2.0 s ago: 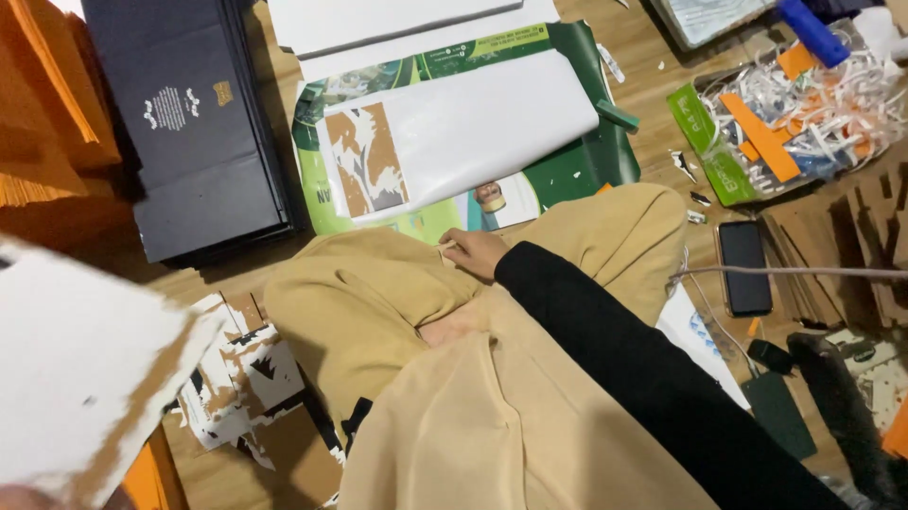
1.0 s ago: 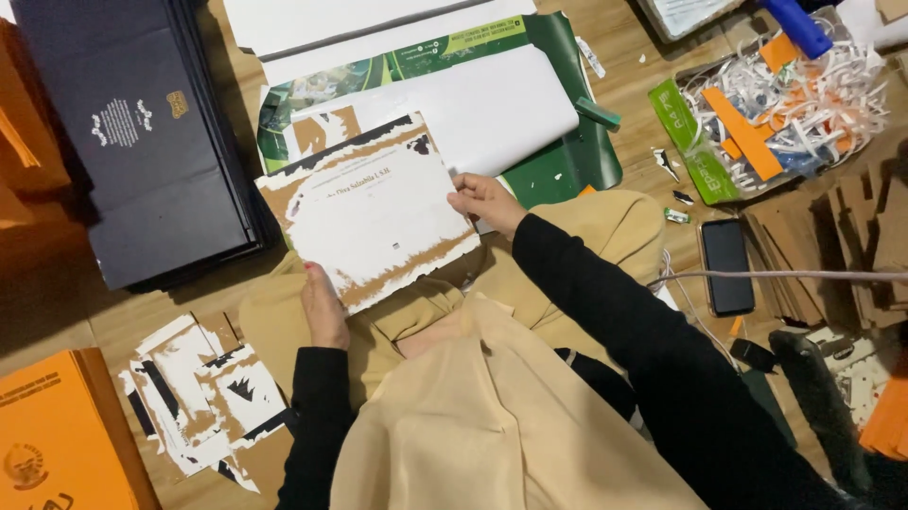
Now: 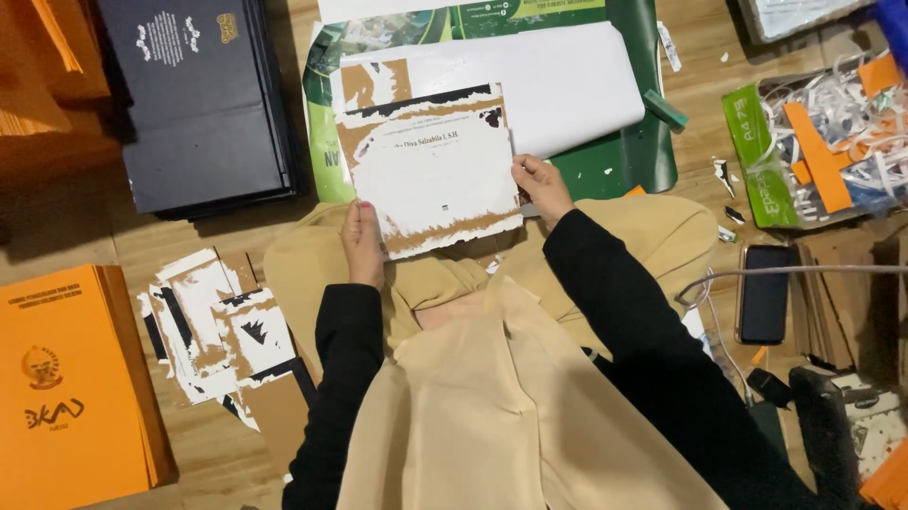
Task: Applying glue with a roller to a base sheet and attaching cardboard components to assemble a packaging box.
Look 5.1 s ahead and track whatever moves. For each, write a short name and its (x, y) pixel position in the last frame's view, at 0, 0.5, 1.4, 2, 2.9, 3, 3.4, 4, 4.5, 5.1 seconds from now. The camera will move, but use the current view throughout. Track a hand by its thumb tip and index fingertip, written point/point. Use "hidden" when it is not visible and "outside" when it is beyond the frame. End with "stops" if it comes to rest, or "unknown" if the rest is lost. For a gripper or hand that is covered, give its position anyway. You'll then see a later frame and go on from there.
large peeled cardboard panel with gold lettering: (430, 170) (448, 139) (474, 90) (474, 91) (478, 98) (478, 97) (490, 94) (490, 105) stops
left hand: (360, 206)/(372, 199) (387, 184)/(379, 168) (416, 140)/(412, 127) (426, 151)/(413, 124) (418, 152)/(414, 117) (416, 152)/(412, 116) (417, 156)/(412, 116) (430, 156)/(418, 114) stops
right hand: (515, 169)/(511, 166) (527, 155)/(526, 138) (636, 126)/(640, 108) (633, 123)/(649, 106) (582, 104)/(576, 100) (562, 104)/(560, 102) (551, 115)/(551, 113) (553, 133)/(556, 132) (550, 126)/(559, 107) (552, 129)/(559, 110)

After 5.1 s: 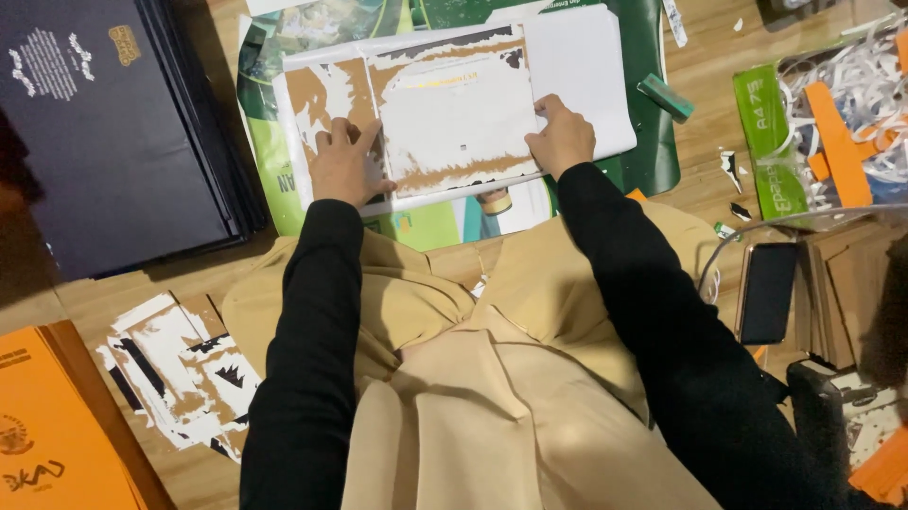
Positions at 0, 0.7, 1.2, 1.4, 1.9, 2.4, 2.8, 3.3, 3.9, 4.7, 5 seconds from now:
left hand: (390, 186)/(374, 125) (389, 187)/(374, 127) (386, 185)/(373, 127) (386, 185)/(372, 125) (381, 182)/(372, 119) (380, 180)/(370, 117) (379, 178)/(370, 118) (378, 179)/(365, 126) (380, 182)/(367, 133) (448, 163)/(451, 145) (441, 169)/(450, 145)
right hand: (533, 136)/(541, 111) (531, 139)/(538, 111) (532, 137)/(539, 110) (530, 135)/(537, 109) (531, 127)/(536, 108) (534, 121)/(546, 118) (570, 102)/(568, 89) (627, 152)/(633, 132) (619, 152)/(630, 158) (633, 145)/(644, 137) (561, 123)/(553, 92)

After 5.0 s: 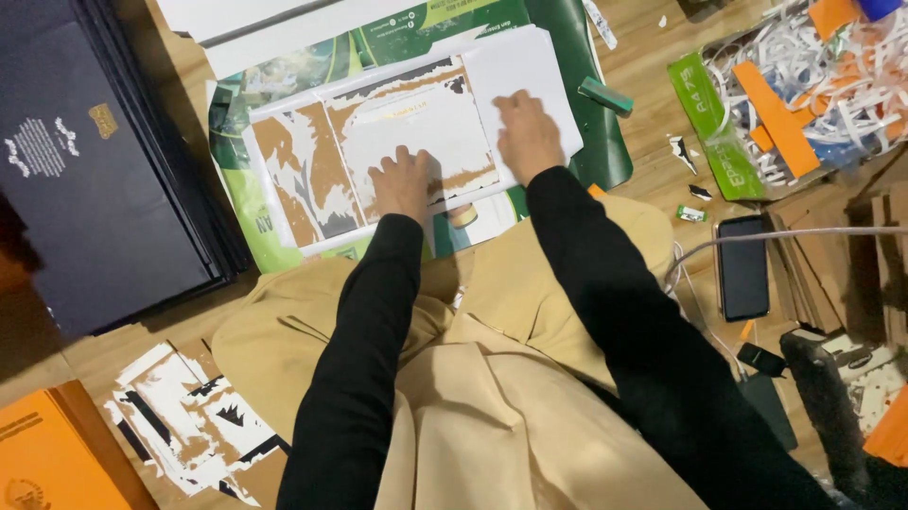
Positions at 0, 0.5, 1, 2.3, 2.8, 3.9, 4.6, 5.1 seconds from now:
white paper base sheet: (413, 139) (412, 142) (413, 138) (409, 116) stops
left hand: (410, 188)/(415, 165) (411, 177)/(418, 130) (415, 118)/(416, 109) (432, 143)/(438, 122) (430, 148)/(435, 127) (431, 158)/(435, 134) (430, 155)/(435, 131) (439, 163)/(440, 130)
right hand: (509, 132)/(497, 106) (518, 10)/(530, 16) (488, 33)/(510, 17) (580, 123)/(584, 120) (564, 143)/(571, 134) (531, 130)/(534, 124) (534, 117)/(541, 111) (618, 125)/(610, 116)

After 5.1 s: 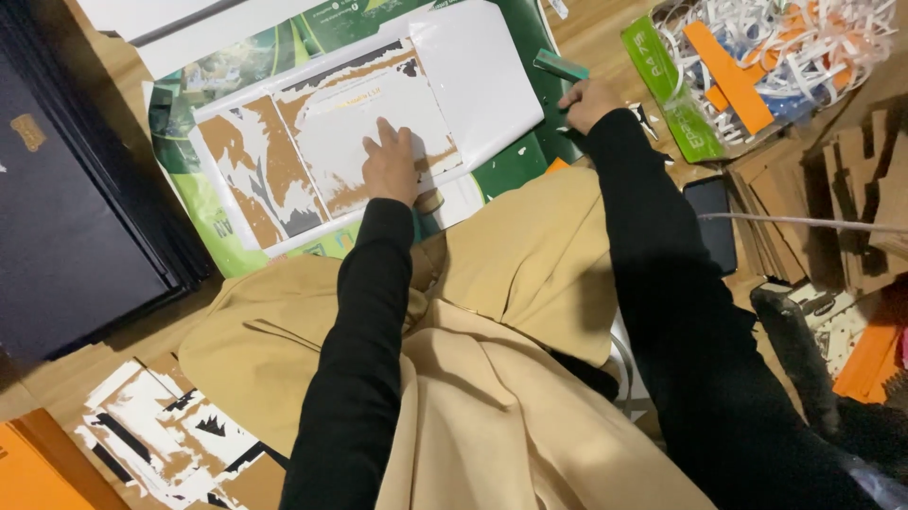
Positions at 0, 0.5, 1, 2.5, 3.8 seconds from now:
left hand: (405, 170)/(402, 137) (409, 174)/(398, 139) (408, 174)/(397, 138) (444, 301)/(412, 311) (275, 256)/(242, 248)
right hand: (578, 115)/(570, 108) (543, 143)/(543, 124) (527, 147)/(535, 144) (679, 124)/(678, 115) (447, 173)/(441, 164)

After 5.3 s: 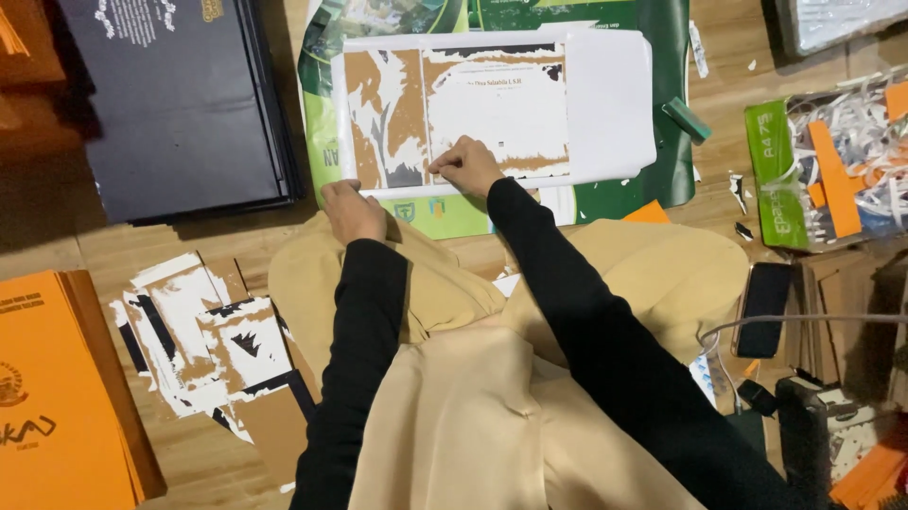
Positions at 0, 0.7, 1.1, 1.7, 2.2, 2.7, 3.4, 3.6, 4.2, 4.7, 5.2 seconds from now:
small peeled cardboard panel with black jagged mark: (250, 348) (250, 348) (250, 348) (250, 348) (231, 354) (215, 348) (472, 310) (506, 288) (491, 332) (372, 420) (291, 442)
left hand: (368, 200)/(356, 188) (368, 201)/(355, 189) (308, 227)/(295, 211) (221, 364)/(148, 386) (256, 359)/(189, 370) (193, 357)/(171, 360) (405, 280)/(405, 251) (462, 287)/(457, 262) (432, 287)/(436, 284) (274, 309)/(271, 291) (245, 414)/(251, 410)
right hand: (443, 172)/(432, 170) (444, 174)/(431, 170) (454, 157)/(444, 132) (650, 159)/(648, 150) (632, 176)/(627, 172) (632, 180)/(629, 172) (576, 199)/(562, 200) (536, 234)/(523, 238) (508, 278)/(514, 281) (517, 260)/(502, 244) (520, 259)/(520, 238)

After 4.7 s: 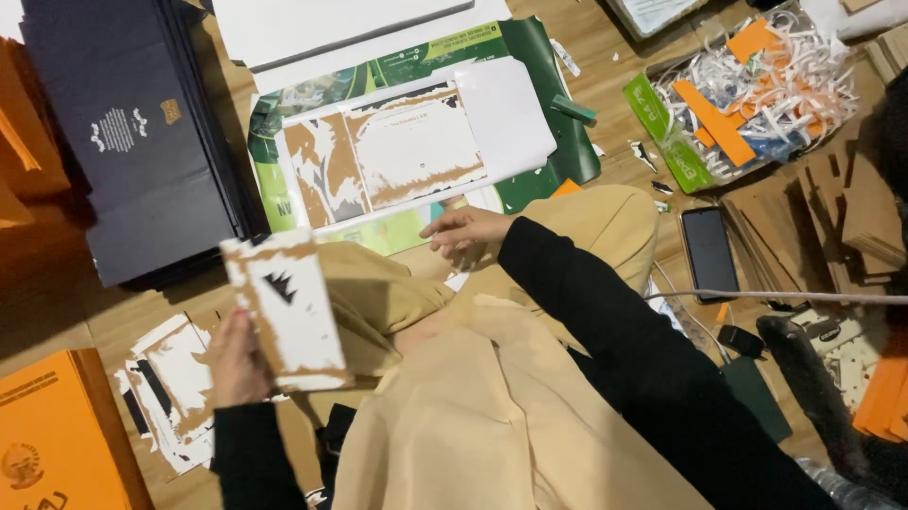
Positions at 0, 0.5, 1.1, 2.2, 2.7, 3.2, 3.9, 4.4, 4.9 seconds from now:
small peeled cardboard panel with black jagged mark: (285, 309) (287, 471) (274, 460) stops
large peeled cardboard panel with dark lettering and black strips: (163, 397) (163, 397) (146, 415) hidden hidden (122, 281) (350, 250) (420, 271) (369, 268)
left hand: (244, 313)/(243, 304) (256, 484)/(262, 482) (215, 424)/(157, 453) unknown
right hand: (434, 241)/(427, 238) (456, 257)/(455, 243) (481, 181)/(474, 174) (479, 190)/(475, 185) (476, 191)/(475, 188) (479, 191)/(478, 186) (459, 182)/(475, 192) (461, 171)/(467, 188) (465, 166)/(469, 185)

